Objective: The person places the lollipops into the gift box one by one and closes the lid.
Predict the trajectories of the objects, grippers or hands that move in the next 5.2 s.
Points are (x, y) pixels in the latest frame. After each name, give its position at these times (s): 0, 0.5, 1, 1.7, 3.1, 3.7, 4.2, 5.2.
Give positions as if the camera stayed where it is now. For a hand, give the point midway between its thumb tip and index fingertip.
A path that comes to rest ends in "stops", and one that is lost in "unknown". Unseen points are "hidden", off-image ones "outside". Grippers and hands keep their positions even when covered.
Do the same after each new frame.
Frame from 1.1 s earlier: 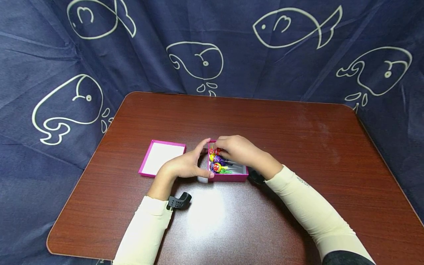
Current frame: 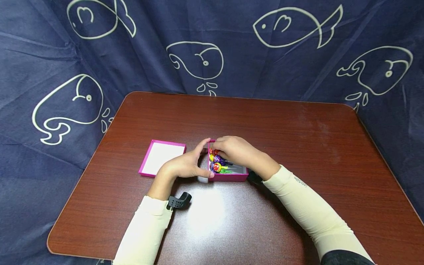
pink gift box lid: (162, 158) (162, 158) (162, 158) (162, 158) (164, 155) (176, 132) (207, 123) (230, 144)
left hand: (216, 156) (215, 156) (216, 156) (204, 145) (152, 148) (158, 123) (187, 116) (216, 148)
right hand: (218, 153) (221, 150) (234, 142) (217, 144) (181, 162) (199, 136) (231, 125) (251, 152)

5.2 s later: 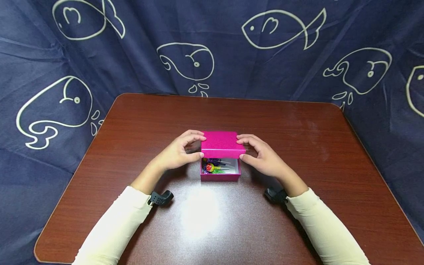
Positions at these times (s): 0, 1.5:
pink gift box lid: (222, 144) (223, 154)
left hand: (208, 148) (211, 166)
right hand: (242, 151) (240, 169)

